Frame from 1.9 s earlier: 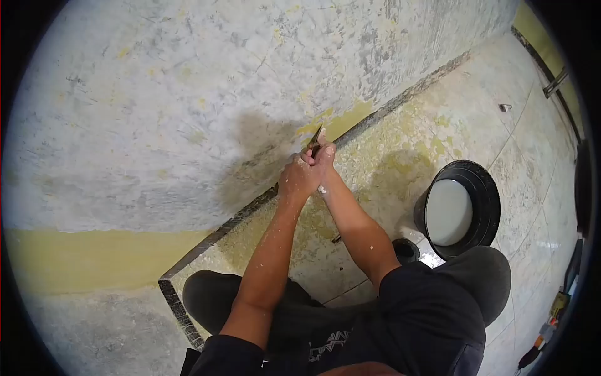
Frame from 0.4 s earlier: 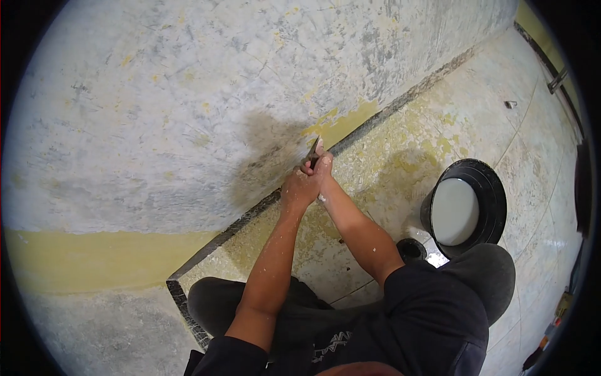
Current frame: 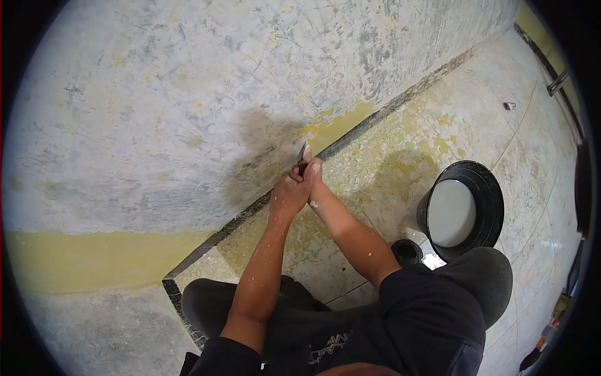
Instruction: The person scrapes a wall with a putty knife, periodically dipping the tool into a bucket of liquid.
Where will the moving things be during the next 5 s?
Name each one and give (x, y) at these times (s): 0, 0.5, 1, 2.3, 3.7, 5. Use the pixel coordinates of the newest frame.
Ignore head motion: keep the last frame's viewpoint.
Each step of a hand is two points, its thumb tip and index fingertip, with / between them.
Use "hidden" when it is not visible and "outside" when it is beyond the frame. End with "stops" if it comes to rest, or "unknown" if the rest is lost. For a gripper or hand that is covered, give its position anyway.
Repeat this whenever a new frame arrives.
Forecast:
metal putty knife with dark handle: (301, 159) (299, 159) (295, 168) (313, 151) (302, 160) (311, 153)
left hand: (315, 167)/(297, 183) (311, 167)/(294, 184) (307, 177)/(290, 188) (325, 162)/(306, 174) (312, 169)/(295, 178) (322, 162)/(304, 174)
right hand: (307, 145)/(300, 155) (306, 143)/(297, 154) (300, 152)/(291, 165) (319, 138)/(307, 147) (308, 146)/(298, 158) (318, 137)/(307, 147)

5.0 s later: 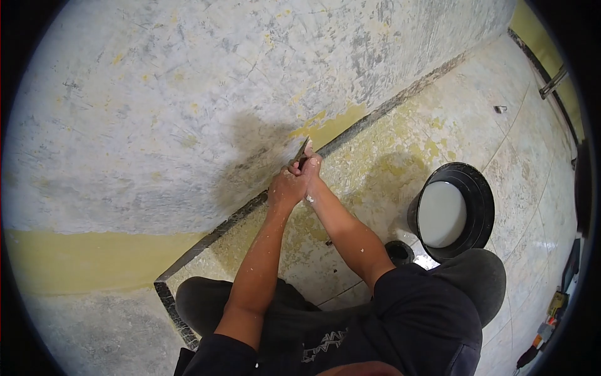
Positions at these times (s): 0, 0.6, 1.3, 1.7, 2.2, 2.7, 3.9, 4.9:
metal putty knife with dark handle: (302, 155) (286, 165) (293, 159) (300, 155) (291, 164) (290, 164) (293, 160) (304, 146)
left hand: (313, 164)/(296, 176) (298, 179)/(281, 189) (305, 173)/(286, 182) (311, 168)/(293, 179) (303, 175)/(287, 186) (301, 175)/(285, 185) (304, 169)/(287, 184) (313, 159)/(293, 171)
right hand: (310, 139)/(299, 150) (296, 154)/(285, 169) (303, 147)/(292, 157) (309, 144)/(297, 153) (298, 152)/(288, 163) (296, 153)/(289, 165) (302, 144)/(293, 158) (312, 131)/(303, 141)

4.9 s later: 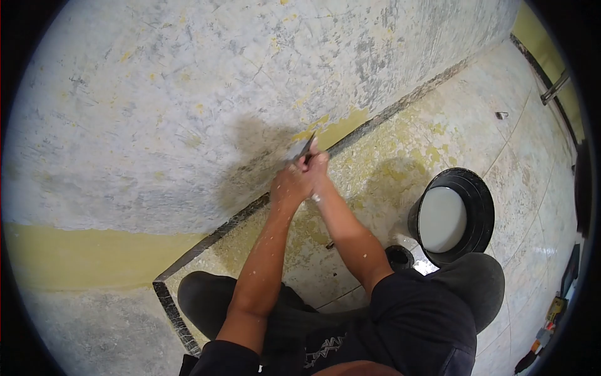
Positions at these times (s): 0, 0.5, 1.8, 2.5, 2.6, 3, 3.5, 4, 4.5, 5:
metal putty knife with dark handle: (307, 149) (284, 166) (296, 155) (293, 162) (298, 158) (295, 161) (301, 158) stops
left hand: (315, 162)/(295, 174) (296, 176)/(276, 190) (309, 165)/(292, 178) (303, 172)/(288, 186) (310, 166)/(295, 181) (309, 168)/(293, 181) (315, 163)/(297, 177) (316, 165)/(298, 183) stops
right hand: (315, 135)/(305, 145) (291, 153)/(280, 165) (305, 135)/(293, 148) (299, 144)/(291, 155) (307, 140)/(297, 152) (302, 143)/(292, 150) (308, 140)/(299, 149) stops

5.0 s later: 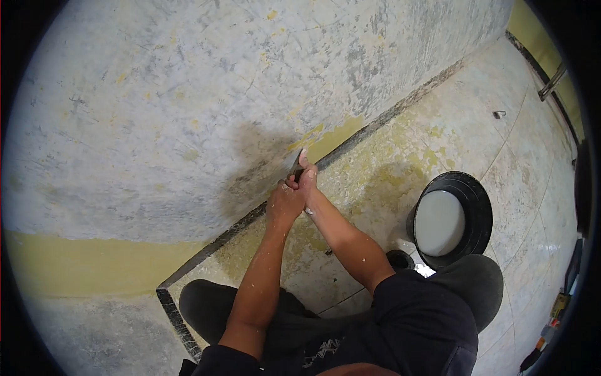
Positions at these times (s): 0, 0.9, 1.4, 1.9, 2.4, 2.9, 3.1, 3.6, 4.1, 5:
metal putty knife with dark handle: (297, 165) (283, 171) (294, 157) (276, 163) (280, 166) (289, 161) (279, 168) stops
left hand: (310, 178)/(295, 189) (293, 182)/(277, 202) (303, 169)/(285, 182) (276, 174)/(264, 194) (288, 181)/(269, 192) (300, 173)/(280, 188) (290, 183)/(271, 196) (269, 174)/(260, 193) (288, 193)/(263, 184) (296, 194)/(279, 187)
right hand: (302, 151)/(294, 161) (290, 154)/(277, 168) (303, 139)/(291, 154) (284, 158)/(273, 171) (285, 156)/(272, 165) (296, 149)/(285, 158) (285, 156)/(274, 166) (278, 166)/(286, 166) (273, 168)/(286, 160) (281, 164)/(277, 166)

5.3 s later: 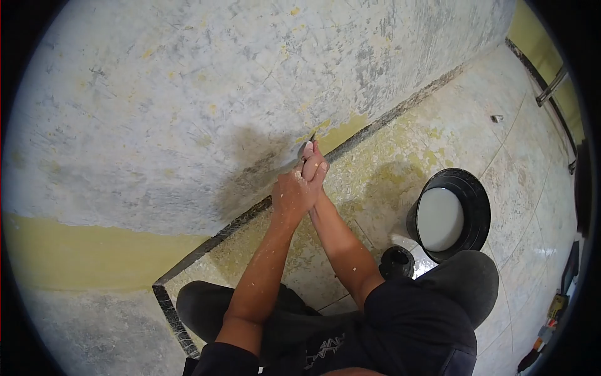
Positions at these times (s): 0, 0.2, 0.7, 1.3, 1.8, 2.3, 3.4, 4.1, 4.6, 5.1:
metal putty knife with dark handle: (306, 147) (296, 152) (310, 145) (307, 152) (314, 148) (311, 150) (303, 152) (317, 141) (319, 137) (320, 133)
left hand: (324, 170)/(308, 162) (319, 172)/(305, 162) (330, 160)/(316, 158) (327, 168)/(310, 162) (334, 165)/(319, 165) (333, 168)/(319, 164) (326, 173)/(311, 169) (330, 160)/(314, 158) (335, 158)/(316, 152) (337, 154)/(320, 150)
right hand: (309, 145)/(301, 144) (301, 150)/(298, 157) (318, 144)/(316, 152) (308, 151)/(300, 152) (318, 145)/(311, 149) (313, 147)/(308, 150) (307, 152)/(301, 155) (317, 140)/(312, 140) (323, 136)/(316, 137) (321, 132)/(317, 136)

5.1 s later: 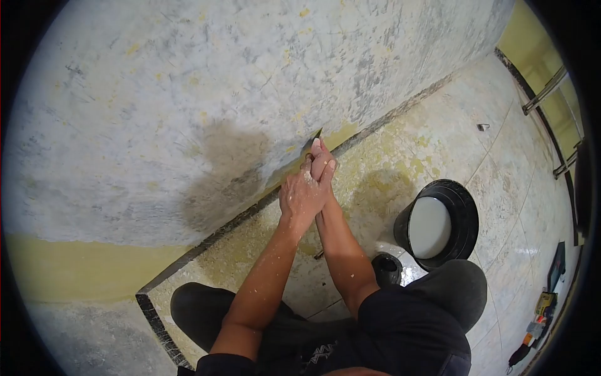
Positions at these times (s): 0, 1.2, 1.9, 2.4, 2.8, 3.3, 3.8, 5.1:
metal putty knife with dark handle: (313, 143) (309, 142) (306, 146) (308, 146) (315, 142) (314, 144) (278, 168) (279, 164)
left hand: (332, 167)/(312, 160) (332, 160)/(312, 156) (325, 164)/(308, 164) (328, 164)/(314, 161) (333, 163)/(315, 165) (334, 165)/(312, 166) (290, 196)/(281, 190) (292, 189)/(281, 192)
right hand: (312, 141)/(308, 145) (312, 140)/(306, 148) (311, 139)/(310, 151) (305, 140)/(302, 148) (316, 136)/(312, 141) (317, 142)/(313, 149) (279, 171)/(283, 165) (281, 160)/(284, 155)

